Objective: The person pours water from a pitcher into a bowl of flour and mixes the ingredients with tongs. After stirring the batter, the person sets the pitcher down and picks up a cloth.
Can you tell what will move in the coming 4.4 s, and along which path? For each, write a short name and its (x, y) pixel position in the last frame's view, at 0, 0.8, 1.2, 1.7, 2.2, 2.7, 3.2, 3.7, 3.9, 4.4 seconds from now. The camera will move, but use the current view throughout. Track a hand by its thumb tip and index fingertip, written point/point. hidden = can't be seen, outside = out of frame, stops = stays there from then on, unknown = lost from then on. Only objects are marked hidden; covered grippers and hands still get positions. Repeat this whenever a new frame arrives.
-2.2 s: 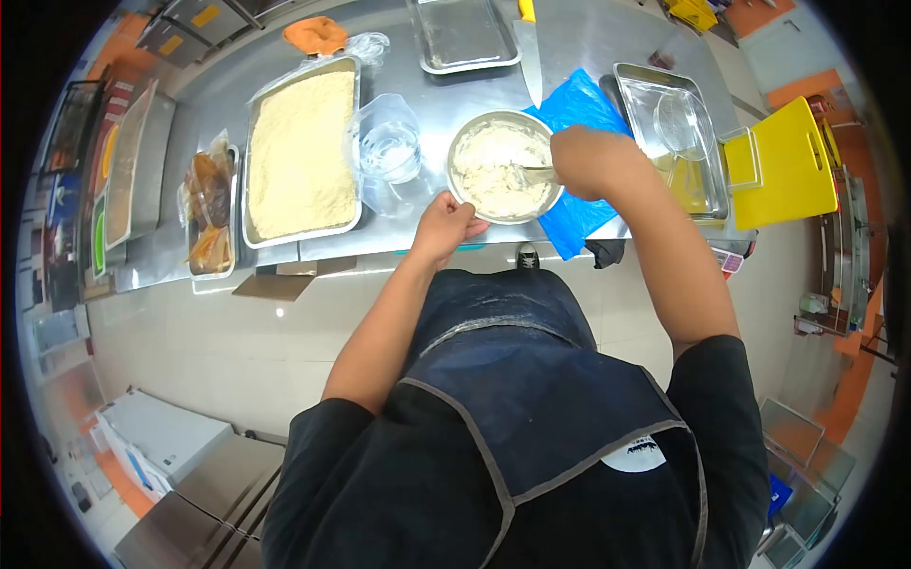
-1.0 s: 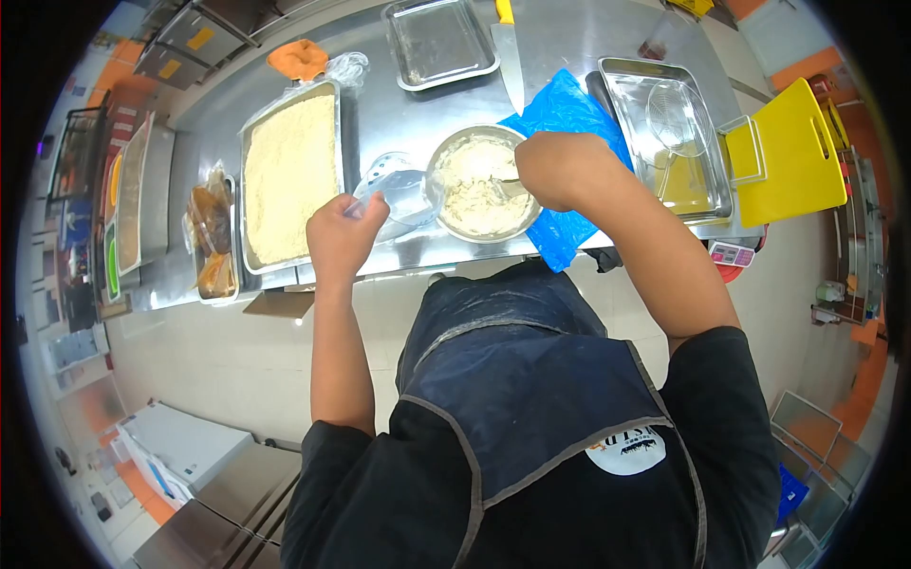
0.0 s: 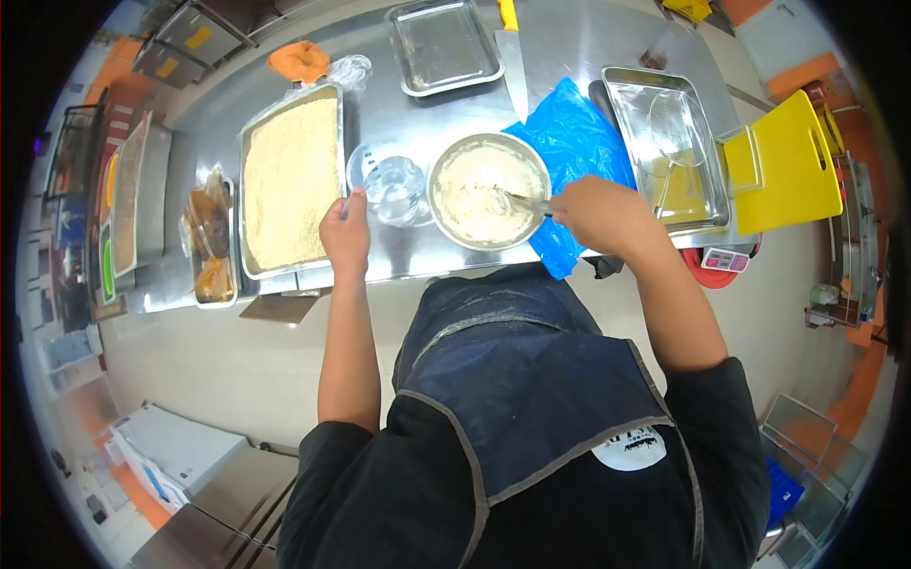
clear plastic measuring pitcher: (387, 181) (384, 159) stops
metal tongs: (537, 205) (562, 204) (541, 215) (542, 242) (543, 218) (552, 203) (539, 235) (542, 211) (535, 210) (552, 193)
left hand: (357, 189)/(363, 213) (439, 213)/(433, 205) (440, 215)/(438, 208) (445, 225)/(441, 223) (445, 229)/(444, 230) (430, 213)/(434, 214) (444, 230)/(445, 231) (439, 226)/(439, 224) (435, 219)/(434, 216) (441, 228)/(438, 223)
right hand: (565, 215)/(568, 212) (587, 225)/(599, 216) (561, 228)/(573, 244) (551, 238)/(562, 266) (570, 243)/(572, 228) (571, 223)/(579, 215) (548, 230)/(565, 258) (562, 233)/(570, 222) (558, 235)/(564, 217) (578, 213)/(588, 200)

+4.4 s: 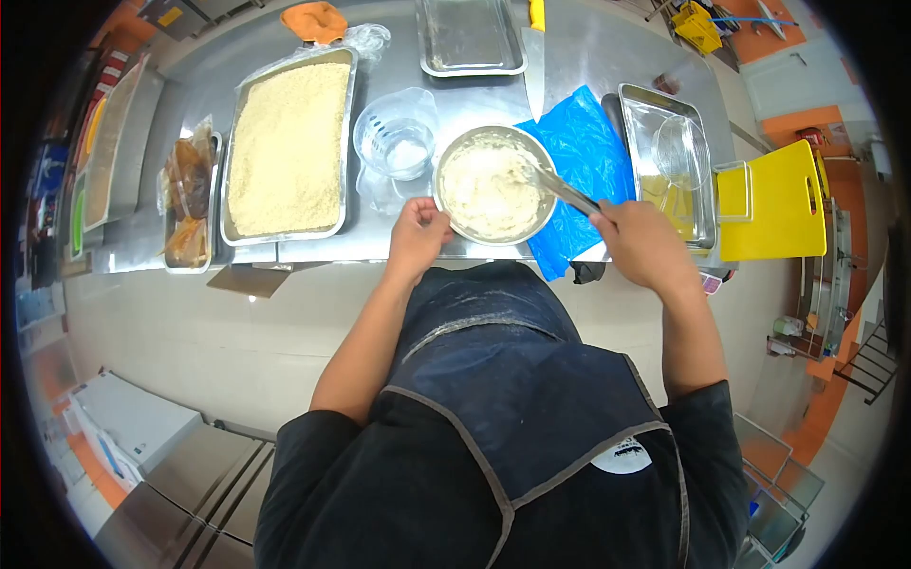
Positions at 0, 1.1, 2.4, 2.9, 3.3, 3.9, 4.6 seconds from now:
metal tongs: (572, 195) (556, 195) (539, 240) (561, 235) (562, 215) (538, 240) (543, 223)
left hand: (445, 214)/(441, 208) (444, 207)/(438, 199) (465, 235)/(462, 234) (435, 199)/(434, 199) (438, 206)/(437, 201) (446, 215)/(435, 196) (442, 217)/(429, 199)
right hand: (597, 218)/(603, 207) (584, 213)/(601, 217) (558, 235)/(544, 257) (577, 234)/(584, 269) (591, 232)/(609, 256) (549, 236)/(563, 269) (564, 258)/(561, 249)

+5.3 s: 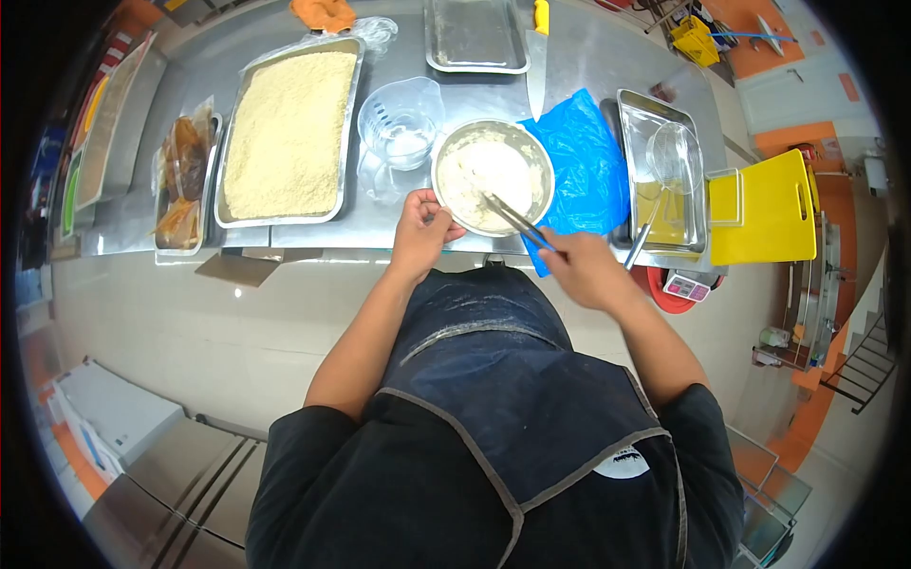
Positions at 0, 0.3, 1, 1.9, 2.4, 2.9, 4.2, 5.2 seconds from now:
metal tongs: (522, 225) (514, 233) (516, 216) (549, 191) (567, 209) (568, 183) (554, 189) (527, 220)
left hand: (450, 209)/(442, 197) (448, 210)/(442, 198) (434, 185)/(434, 186) (441, 200)/(430, 184) (451, 203)/(442, 182) (467, 211)/(459, 185) (459, 202)/(451, 180) (447, 211)/(435, 198)
right hand: (550, 255)/(546, 233) (554, 268)/(551, 243) (551, 253)/(551, 230) (566, 199)/(567, 230) (598, 217)/(574, 232) (613, 203)/(586, 219) (586, 207)/(562, 223) (551, 242)/(550, 265)

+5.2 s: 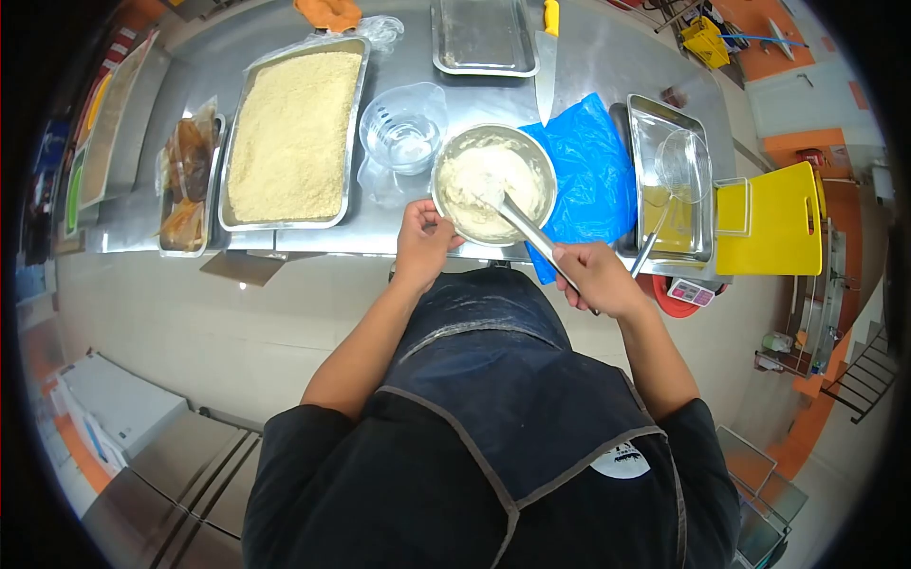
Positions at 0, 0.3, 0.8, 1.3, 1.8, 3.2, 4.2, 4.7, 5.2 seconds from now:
metal tongs: (532, 232) (516, 226) (541, 222) (537, 239) (541, 203) (531, 210) (515, 228) (499, 218) (544, 150)
left hand: (453, 219)/(441, 205) (459, 227)/(450, 218) (479, 235)/(469, 231) (493, 235)/(482, 231) (479, 223)/(470, 224) (462, 214)/(457, 212) (466, 211)/(462, 210) stops
right hand: (556, 255)/(554, 278) (537, 253)/(542, 241) (564, 246)/(570, 250) (561, 241)/(563, 267) (559, 226)/(566, 228) (549, 233)/(553, 222) (549, 261)/(549, 235) (526, 255)/(534, 230) (596, 168)/(584, 153)

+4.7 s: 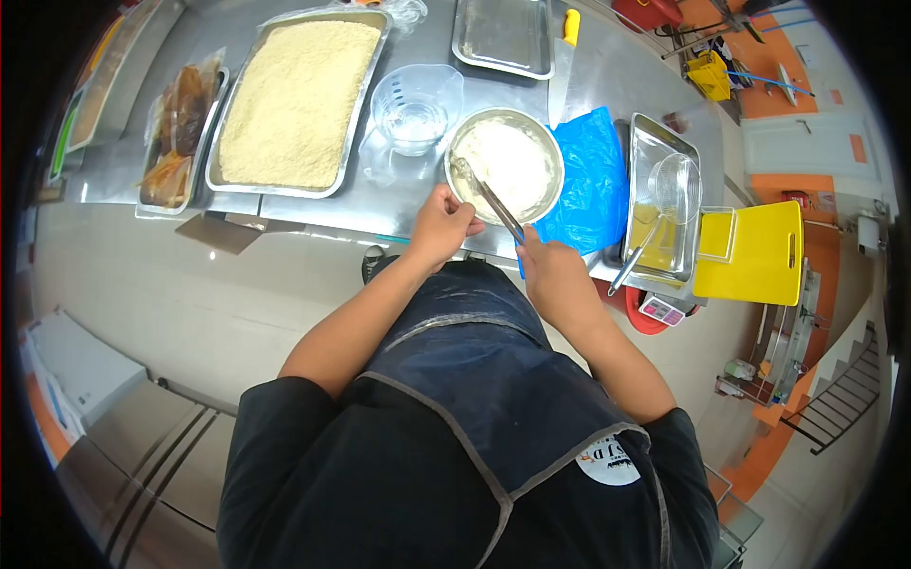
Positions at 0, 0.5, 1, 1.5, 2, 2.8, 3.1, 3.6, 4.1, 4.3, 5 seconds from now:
metal tongs: (501, 211) (555, 151) (579, 216) (569, 205) (574, 188) (561, 208) (549, 205) (546, 218) (526, 203) (531, 207) (532, 212)
right hand: (525, 250)/(533, 227) (603, 176)/(593, 159) (595, 217)/(603, 237) (595, 217)/(600, 229) (598, 196)/(609, 199) (582, 243)/(585, 224) (566, 232)/(571, 225) (562, 229)/(552, 246) (539, 242)/(544, 221) (548, 233)/(551, 232) (555, 228)/(559, 247)

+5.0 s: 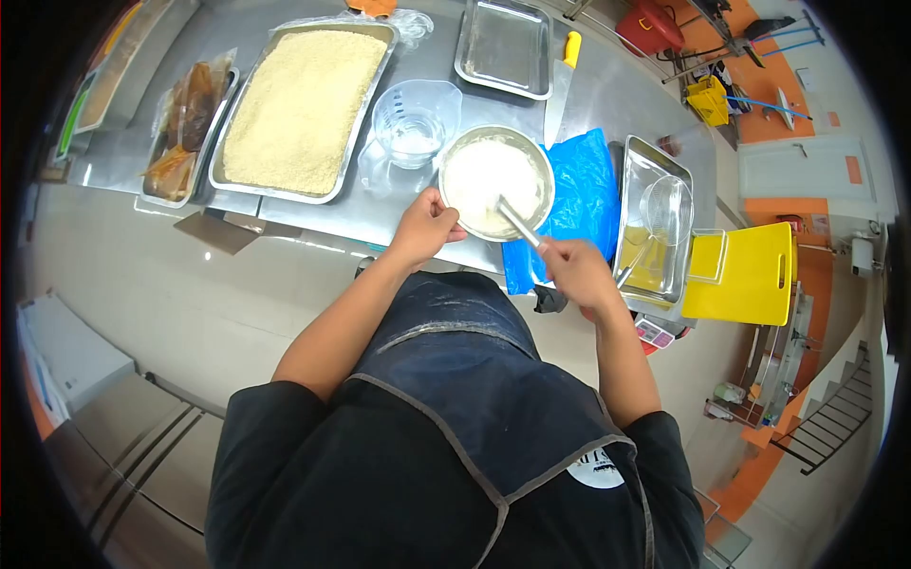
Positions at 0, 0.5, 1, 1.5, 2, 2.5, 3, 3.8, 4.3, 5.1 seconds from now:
left hand: (456, 213)/(453, 209) (448, 204)/(441, 204) (440, 204)/(428, 191) (437, 194)/(431, 175) (437, 184)/(435, 167) (436, 184)/(436, 167) (435, 186)/(434, 167) (458, 217)/(437, 193) (475, 234)/(452, 215) (456, 218)/(452, 219)

